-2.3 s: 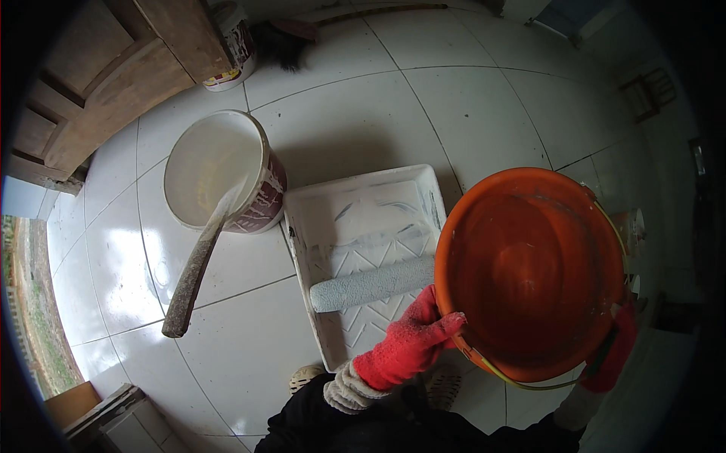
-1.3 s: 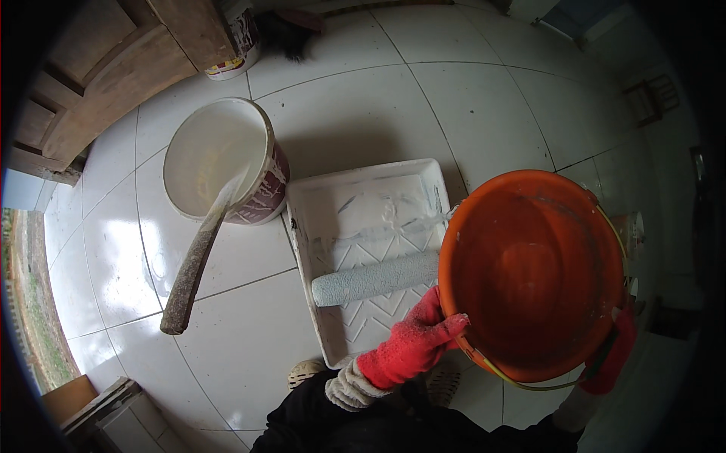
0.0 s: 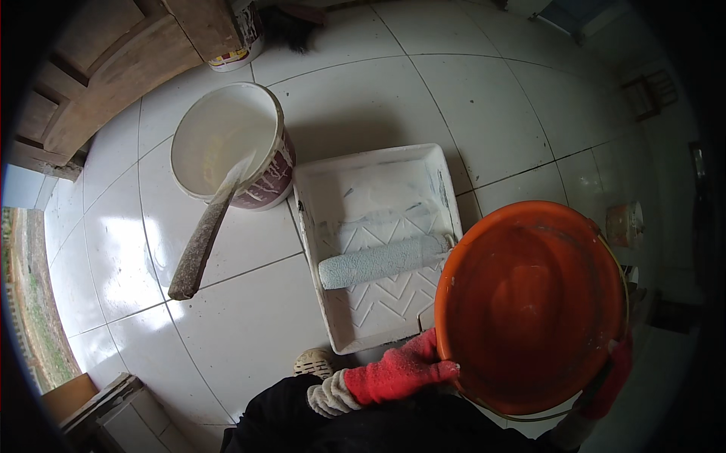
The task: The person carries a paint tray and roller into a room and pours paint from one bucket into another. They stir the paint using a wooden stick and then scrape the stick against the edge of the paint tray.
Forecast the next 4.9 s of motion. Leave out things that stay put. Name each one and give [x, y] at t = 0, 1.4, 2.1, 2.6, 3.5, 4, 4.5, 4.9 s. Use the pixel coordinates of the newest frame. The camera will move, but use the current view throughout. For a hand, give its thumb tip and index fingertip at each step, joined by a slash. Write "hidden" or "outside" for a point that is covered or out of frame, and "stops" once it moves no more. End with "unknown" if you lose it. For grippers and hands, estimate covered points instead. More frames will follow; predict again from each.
orange plastic bucket: [530, 307] [490, 327] [607, 288] [603, 227] [595, 208] [613, 214] stops
paint roller: [382, 260] [382, 260] [382, 260] [382, 260] [382, 260] [382, 260] [389, 255] [395, 227]
left hand: [456, 365]/[468, 334] [418, 382]/[431, 354] [527, 303]/[534, 268] [576, 200]/[564, 194] [540, 298]/[540, 282] [331, 335]/[311, 334] [330, 326]/[329, 321] [348, 327]/[336, 309]
right hand: [616, 345]/[619, 314] [609, 354]/[609, 319] [606, 329]/[606, 310] [601, 274]/[598, 274] [602, 244]/[612, 241] [489, 320]/[485, 323] [428, 358]/[420, 362] [418, 349]/[423, 349]

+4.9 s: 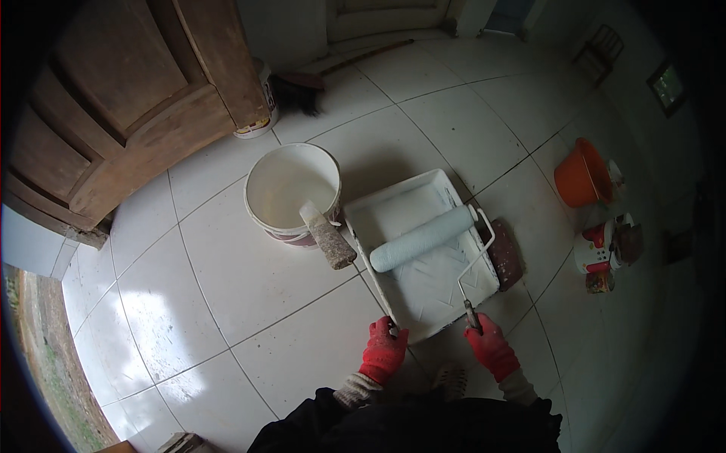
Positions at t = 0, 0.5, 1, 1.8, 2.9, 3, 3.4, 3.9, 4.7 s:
paint roller: [423, 238] [443, 190] [425, 262] [417, 251] [394, 209] [392, 206] [397, 222] [431, 287] [400, 224]
left hand: [405, 329]/[390, 320] [403, 328]/[390, 319] [398, 342]/[380, 319] [413, 345]/[390, 314] stops
right hand: [468, 325]/[472, 325] [474, 277]/[480, 267] [477, 343]/[474, 342] [470, 327]/[477, 323] [435, 279]/[444, 282] [432, 277]/[440, 279] [448, 293]/[454, 300] [478, 362]/[486, 363] [447, 298]/[454, 287]

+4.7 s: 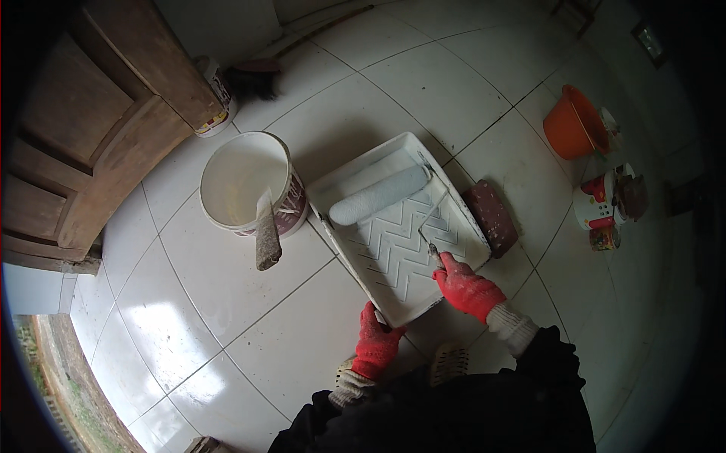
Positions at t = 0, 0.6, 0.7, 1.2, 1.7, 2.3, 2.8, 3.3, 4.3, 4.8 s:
white paint tray: [398, 226] [399, 228] [400, 227] [402, 228] [398, 230] [400, 229] [402, 242] [398, 253] stops
paint roller: [379, 196] [377, 192] [384, 190] [442, 159] [423, 147] [418, 173] [396, 181] [392, 203] [387, 201] [404, 203]
white and purple paint bucket: [253, 185] [253, 185] [253, 185] [253, 185] [253, 185] [253, 185] [253, 185] [256, 186] [154, 217] [146, 207]
wooden stirring stick: [267, 229] [267, 229] [267, 229] [267, 229] [267, 229] [267, 229] [267, 229] [267, 222] [136, 239] [113, 229]
left hand: [405, 323]/[373, 298] [406, 322]/[374, 297] [406, 322]/[374, 296] [396, 313]/[369, 288] [393, 313]/[368, 288] [381, 291]/[360, 275] [370, 296]/[361, 295] [275, 215]/[258, 210] [163, 222]/[155, 215] [208, 225]/[218, 227]
right hand: [436, 271]/[444, 258] [432, 273]/[431, 273] [435, 276]/[437, 277] [470, 256]/[480, 233] [441, 247]/[451, 228] [449, 272]/[454, 254] [435, 279]/[434, 267] [441, 294]/[436, 284] [445, 290]/[438, 287] [444, 301]/[442, 285]

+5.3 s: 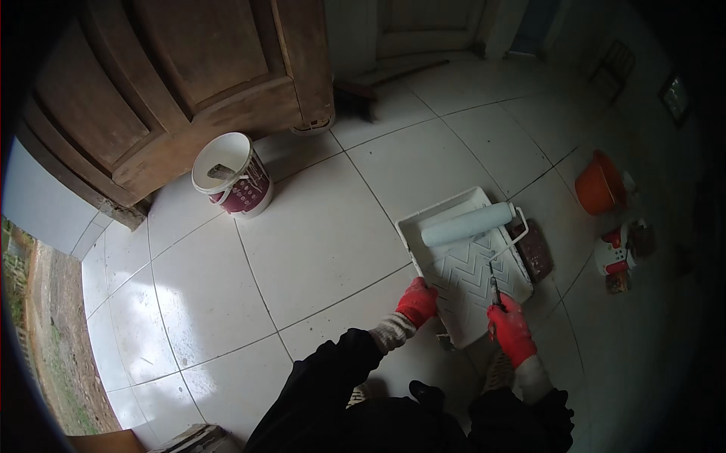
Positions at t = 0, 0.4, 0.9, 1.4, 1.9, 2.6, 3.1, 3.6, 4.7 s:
white paint tray: [465, 264] [438, 271] [363, 269] [335, 271] [333, 271] [335, 269] stops
paint roller: [467, 225] [445, 227] [411, 195] [322, 207] [336, 218] [313, 235] [358, 192] [330, 230] [325, 252]
left hand: [437, 286]/[429, 286] [402, 293]/[398, 293] [334, 296]/[334, 299] [308, 303]/[310, 306] [310, 307]/[306, 303] [306, 304]/[306, 303] [310, 304]/[294, 296] stops
right hand: [492, 306]/[492, 307] [478, 313]/[478, 312] [444, 284]/[449, 270] [374, 289]/[382, 266] [390, 301]/[395, 275] [374, 313]/[378, 290] [397, 278]/[407, 256] [390, 309]/[391, 286] [385, 318]/[385, 320]

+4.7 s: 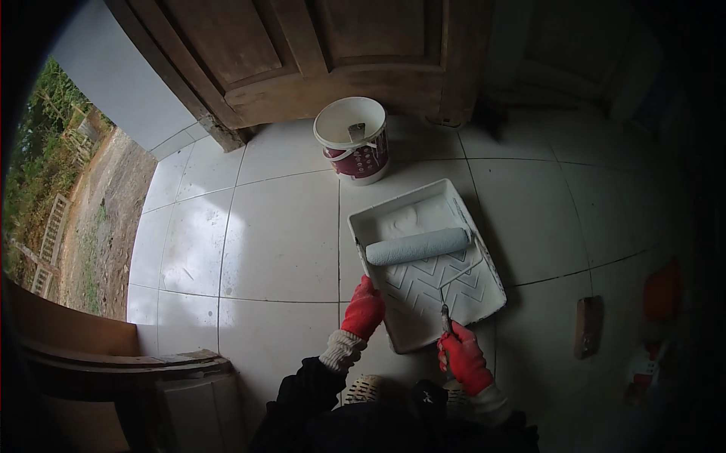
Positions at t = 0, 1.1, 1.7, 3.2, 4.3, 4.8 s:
white paint tray: [424, 264] [425, 264] [418, 263] [409, 266] stops
paint roller: [417, 247] [411, 236] [394, 223] [396, 234] [393, 237] [385, 221]
right hand: [444, 331]/[442, 333] [455, 308]/[454, 313] [445, 294]/[443, 298] [461, 302]/[457, 278] [441, 303]/[428, 296] [432, 284]/[419, 283]

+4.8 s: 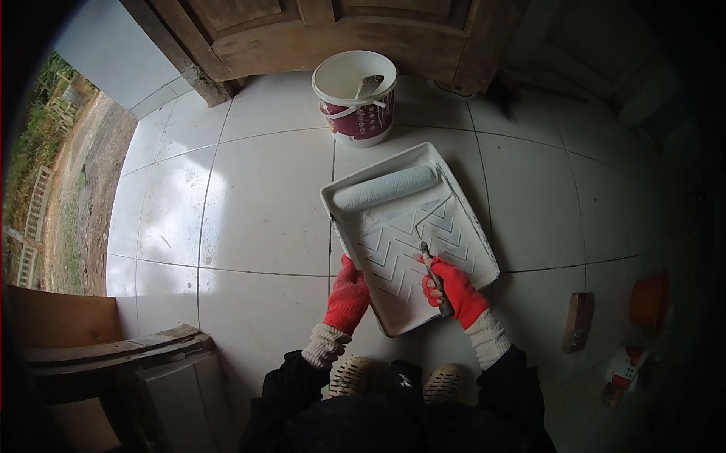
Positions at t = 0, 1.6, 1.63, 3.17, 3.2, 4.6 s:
paint roller: [386, 188] [427, 276] stops
white and purple paint bucket: [355, 97] [361, 98] [357, 100] [253, 247] [258, 250] [611, 377]
wooden stirring stick: [369, 87] [378, 107] [374, 111] [337, 343] [341, 355] [597, 408]
left hand: [361, 269]/[355, 249] [329, 98]/[320, 104] [328, 101]/[320, 104] [213, 248]/[208, 243] [208, 250]/[204, 244] [615, 365]/[610, 358]
right hand: [432, 261]/[417, 258] [492, 318]/[493, 313] [496, 307]/[495, 301] [376, 270]/[371, 278] [375, 275]/[371, 280] [609, 399]/[608, 391]

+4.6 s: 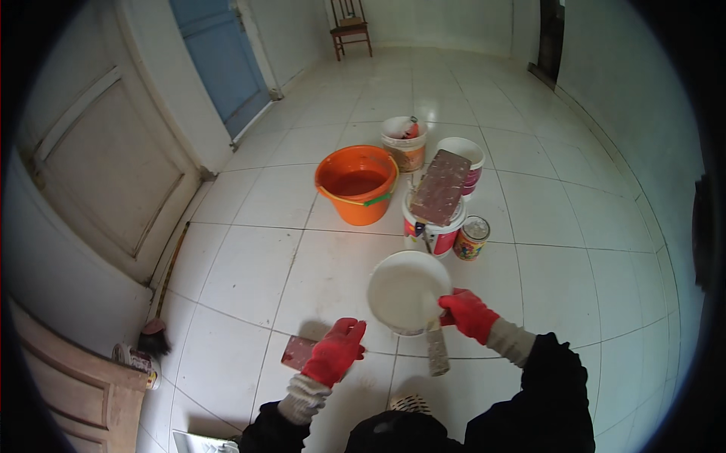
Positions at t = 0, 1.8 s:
wooden stirring stick: [434, 337] [470, 306]
left hand: [362, 326]/[359, 325] [413, 299]/[390, 297]
right hand: [440, 298]/[433, 294] [533, 203]/[537, 199]

